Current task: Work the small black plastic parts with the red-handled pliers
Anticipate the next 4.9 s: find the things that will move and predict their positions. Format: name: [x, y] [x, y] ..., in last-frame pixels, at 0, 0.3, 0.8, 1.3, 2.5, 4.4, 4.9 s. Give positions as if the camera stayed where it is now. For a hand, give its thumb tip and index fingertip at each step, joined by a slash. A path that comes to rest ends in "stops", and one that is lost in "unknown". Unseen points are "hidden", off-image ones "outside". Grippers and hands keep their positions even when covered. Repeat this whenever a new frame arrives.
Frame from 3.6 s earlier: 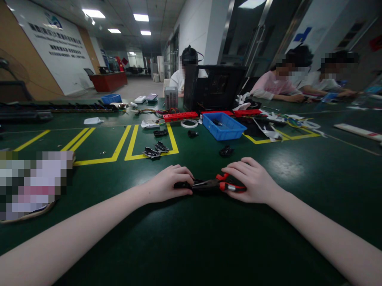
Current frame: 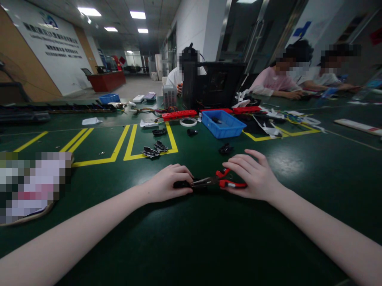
red-handled pliers: [218, 182] [218, 182] [219, 183] [218, 183] [221, 175] [203, 159] [201, 158]
right hand: [224, 181]/[224, 165] [224, 181]/[224, 166] [226, 181]/[223, 170] [225, 187]/[221, 175] [225, 173]/[217, 164] [204, 151]/[203, 158] [202, 150]/[203, 158]

